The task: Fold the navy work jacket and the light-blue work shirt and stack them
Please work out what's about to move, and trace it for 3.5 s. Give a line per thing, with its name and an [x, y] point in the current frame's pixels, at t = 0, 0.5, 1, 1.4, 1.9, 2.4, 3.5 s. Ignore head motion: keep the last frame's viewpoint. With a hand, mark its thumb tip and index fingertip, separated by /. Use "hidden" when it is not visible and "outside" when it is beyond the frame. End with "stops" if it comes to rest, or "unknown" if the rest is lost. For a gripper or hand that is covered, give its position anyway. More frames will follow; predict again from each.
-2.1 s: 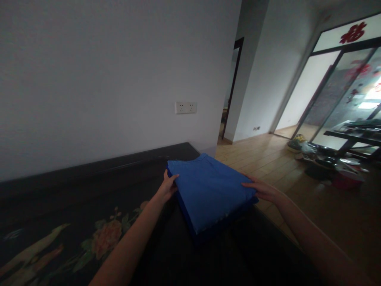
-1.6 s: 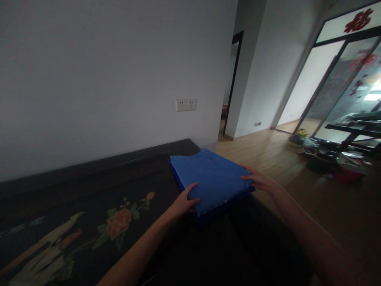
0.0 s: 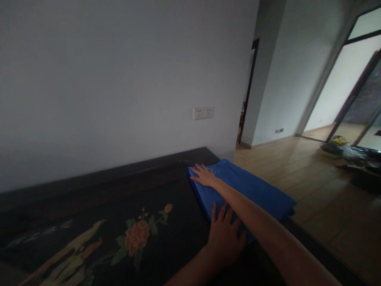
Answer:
left hand: [251, 235]/[248, 214] [249, 234]/[247, 214] [248, 232]/[247, 214] [235, 226]/[239, 213] outside outside outside
right hand: [191, 178]/[192, 169] [203, 176]/[204, 166] [254, 196]/[253, 187] [253, 195]/[253, 183] outside outside outside

